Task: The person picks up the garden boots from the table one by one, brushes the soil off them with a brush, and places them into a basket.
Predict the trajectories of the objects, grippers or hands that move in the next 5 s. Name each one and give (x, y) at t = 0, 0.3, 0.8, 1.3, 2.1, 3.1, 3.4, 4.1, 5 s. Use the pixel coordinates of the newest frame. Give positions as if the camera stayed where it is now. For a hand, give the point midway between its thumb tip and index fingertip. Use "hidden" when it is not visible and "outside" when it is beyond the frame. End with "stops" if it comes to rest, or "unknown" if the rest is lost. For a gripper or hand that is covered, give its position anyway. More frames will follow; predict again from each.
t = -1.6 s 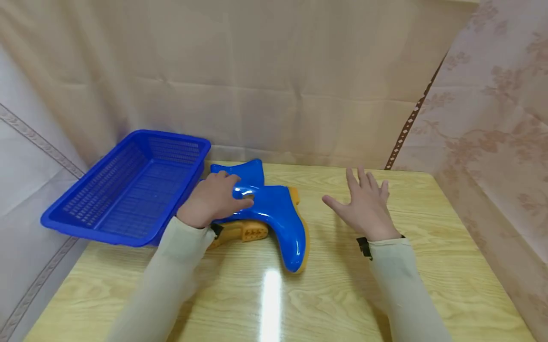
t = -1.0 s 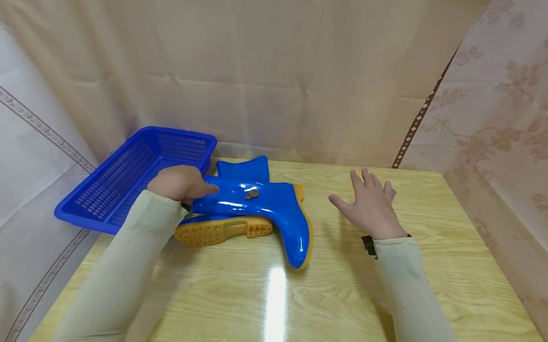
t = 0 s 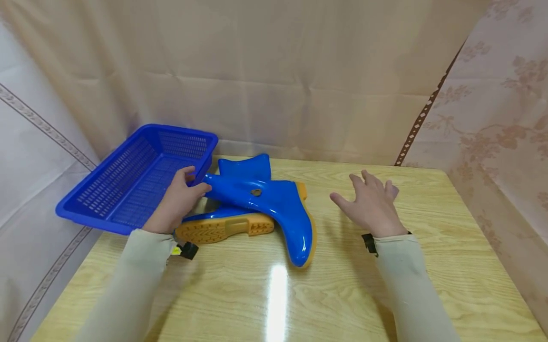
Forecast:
blue rubber boot with yellow sole: (265, 202) (266, 202) (267, 203) (269, 195) (278, 190) (307, 180) (310, 172) (310, 139) (302, 158)
left hand: (202, 176) (207, 190) (212, 185) (230, 184) (247, 177) (291, 163) (296, 156) (294, 124) (285, 149)

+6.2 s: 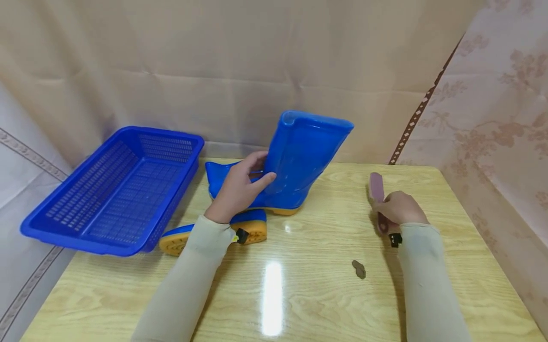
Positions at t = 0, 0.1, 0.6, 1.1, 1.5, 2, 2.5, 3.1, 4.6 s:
mauve cleaning brush: (378, 197) (378, 191) (352, 156) (319, 171) (324, 174) (321, 176) (323, 167) (320, 174) (318, 174)
right hand: (378, 211) (376, 203) (350, 175) (330, 179) (334, 183) (332, 183) (334, 179) (331, 181) (329, 183)

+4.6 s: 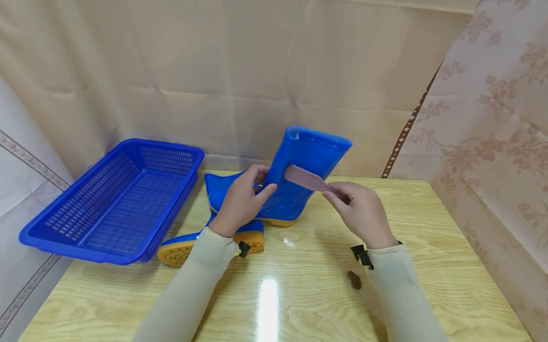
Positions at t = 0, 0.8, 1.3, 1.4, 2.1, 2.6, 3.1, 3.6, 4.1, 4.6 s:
blue rubber boot with yellow sole: (296, 179) (295, 178) (295, 178) (295, 179) (295, 178) (299, 176) (320, 172) (307, 179) (312, 172) (302, 164)
mauve cleaning brush: (313, 182) (320, 189) (350, 165) (363, 156) (371, 152) (382, 150) (399, 150) (374, 157) (358, 162) (360, 161)
left hand: (274, 178) (274, 179) (273, 179) (273, 179) (273, 179) (278, 172) (295, 159) (289, 166) (321, 193) (311, 180)
right hand: (325, 192) (334, 203) (356, 185) (361, 180) (365, 177) (375, 176) (388, 167) (370, 174) (352, 179) (360, 176)

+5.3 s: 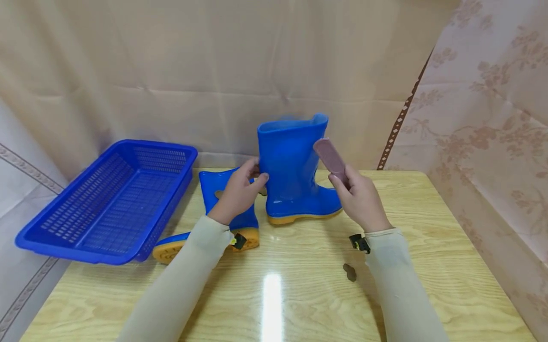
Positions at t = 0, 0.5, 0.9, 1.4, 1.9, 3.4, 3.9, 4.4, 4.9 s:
blue rubber boot with yellow sole: (293, 176) (293, 179) (285, 176) (283, 176) (287, 179) (280, 172) (275, 169) (279, 170) (282, 171)
mauve cleaning brush: (333, 163) (321, 171) (312, 167) (304, 187) (299, 179) (306, 186) (313, 184) (334, 158) (339, 154)
left hand: (269, 167) (270, 181) (259, 174) (257, 176) (259, 180) (255, 177) (251, 175) (255, 176) (257, 176)
right hand: (332, 175) (320, 179) (320, 180) (318, 196) (314, 189) (322, 194) (328, 194) (339, 185) (339, 179)

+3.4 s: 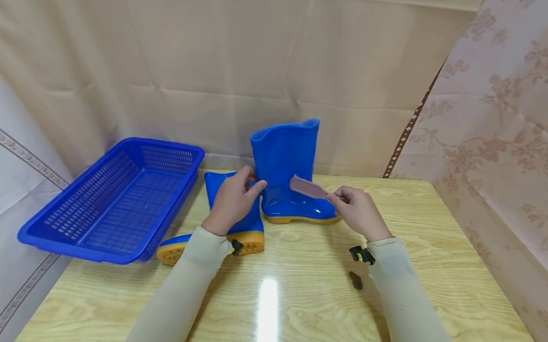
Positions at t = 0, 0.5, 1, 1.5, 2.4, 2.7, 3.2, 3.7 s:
blue rubber boot with yellow sole: (289, 176) (284, 172) (288, 173) (290, 175) (299, 178) (293, 169) (248, 144) (170, 127)
mauve cleaning brush: (314, 190) (321, 189) (344, 163) (349, 159) (354, 162) stops
left hand: (264, 180) (260, 177) (263, 179) (266, 178) (280, 183) (276, 170) (227, 147) (144, 125)
right hand: (330, 199) (336, 199) (349, 190) (348, 185) (356, 187) stops

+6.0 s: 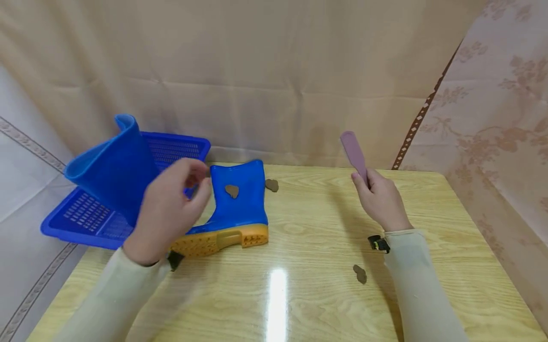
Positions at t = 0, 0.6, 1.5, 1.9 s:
blue rubber boot with yellow sole: (234, 209) (235, 209) (239, 203) (249, 187)
left hand: (206, 171) (229, 192) (234, 188) (242, 167)

